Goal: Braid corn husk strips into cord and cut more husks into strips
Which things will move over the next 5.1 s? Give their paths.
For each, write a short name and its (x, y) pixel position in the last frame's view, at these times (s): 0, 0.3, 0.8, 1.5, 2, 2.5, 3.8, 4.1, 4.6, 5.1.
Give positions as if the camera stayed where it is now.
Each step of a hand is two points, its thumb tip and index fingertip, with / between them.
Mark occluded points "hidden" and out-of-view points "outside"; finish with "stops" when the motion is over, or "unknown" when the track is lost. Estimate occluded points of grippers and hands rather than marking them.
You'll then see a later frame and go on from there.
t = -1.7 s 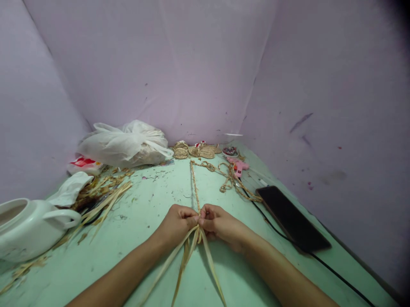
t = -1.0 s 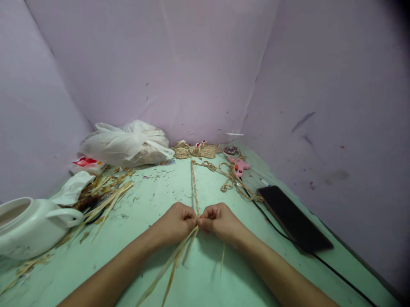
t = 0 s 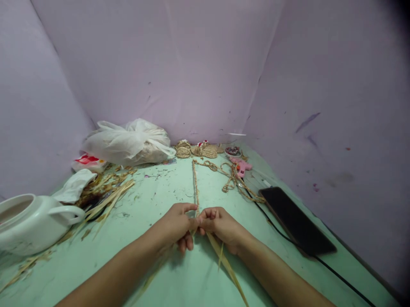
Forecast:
left hand: (201, 220)/(199, 210) (202, 224)/(200, 232) (197, 226)/(201, 230) (197, 233)/(194, 235) (201, 229)/(198, 233) (207, 226)/(203, 238) unknown
right hand: (194, 223)/(200, 228) (198, 226)/(201, 226) (200, 225)/(200, 226) (208, 244)/(200, 238) (199, 248)/(201, 249) (200, 225)/(199, 227) (195, 225)/(192, 228) (197, 226)/(196, 231) (199, 230)/(202, 239) (210, 242)/(208, 245)

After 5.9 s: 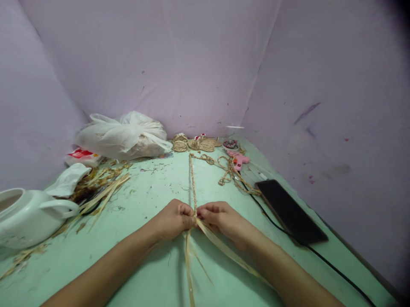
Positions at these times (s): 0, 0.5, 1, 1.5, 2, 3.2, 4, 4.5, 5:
left hand: (198, 224)/(191, 228) (190, 225)/(185, 238) (201, 254)/(200, 255) (196, 227)/(198, 233) (196, 226)/(202, 215) (198, 235)/(192, 237) (193, 230)/(184, 239) (189, 235)/(184, 235) (190, 230)/(188, 232)
right hand: (199, 210)/(200, 218) (197, 224)/(203, 234) (192, 219)/(190, 227) (192, 224)/(197, 233) (195, 221)/(198, 232) (212, 244)/(203, 241) (208, 167)/(208, 171) (187, 154)/(192, 153) (191, 156)/(193, 157)

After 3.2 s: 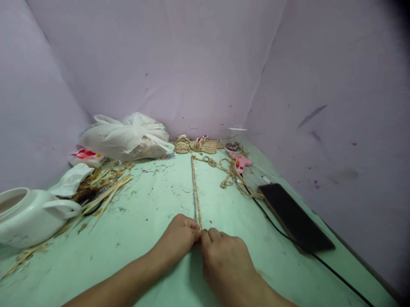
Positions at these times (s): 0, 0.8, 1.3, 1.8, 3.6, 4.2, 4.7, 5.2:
braided corn husk cord with loose strip ends: (198, 199) (192, 196) (196, 191) (198, 192) (175, 153) (174, 152) (172, 161) (174, 154)
left hand: (198, 239)/(192, 241) (193, 234)/(184, 243) (189, 239)/(184, 238) (190, 234)/(188, 235) (126, 159)/(129, 164) (140, 134)/(145, 136) (163, 148)/(166, 155) (131, 136)/(132, 140)
right hand: (213, 249)/(203, 245) (209, 169)/(209, 174) (189, 155)/(194, 155) (192, 157)/(194, 158) (199, 149)/(194, 144) (179, 152)/(177, 152) (176, 161)/(180, 169) (191, 154)/(201, 159)

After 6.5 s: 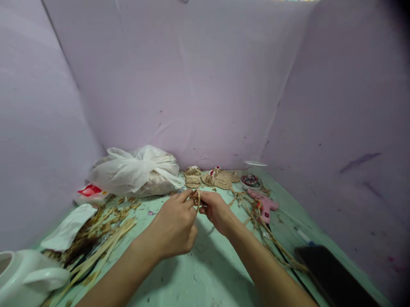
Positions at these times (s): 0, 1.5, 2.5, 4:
braided corn husk cord with loose strip ends: (198, 201) (191, 206) (193, 210) (210, 214)
left hand: (191, 223)/(195, 221) (188, 208)/(192, 210) (188, 208)/(188, 212) (209, 208)/(208, 213)
right hand: (197, 196)/(193, 200) (191, 212)/(193, 208) (195, 209)/(194, 208) (210, 199)/(211, 204)

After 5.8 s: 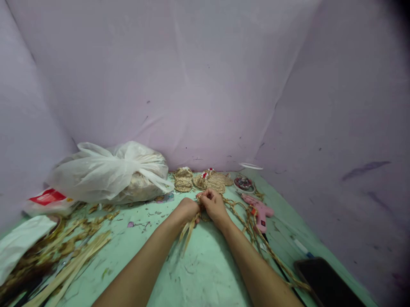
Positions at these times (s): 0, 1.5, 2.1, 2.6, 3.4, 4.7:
braided corn husk cord with loose strip ends: (196, 215) (191, 217) (198, 207) (199, 203) (197, 204) (197, 207)
right hand: (201, 197)/(203, 199) (194, 193)/(198, 198) (201, 210)/(202, 216) (211, 205)/(211, 206) (200, 204)/(197, 209) (199, 210)/(198, 209)

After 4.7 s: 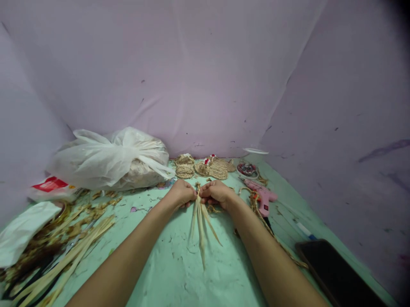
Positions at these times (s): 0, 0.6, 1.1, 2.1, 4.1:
right hand: (200, 195)/(199, 195) (200, 196)/(199, 193) (202, 195)/(200, 192) (199, 193)/(202, 195) (200, 205)/(199, 203)

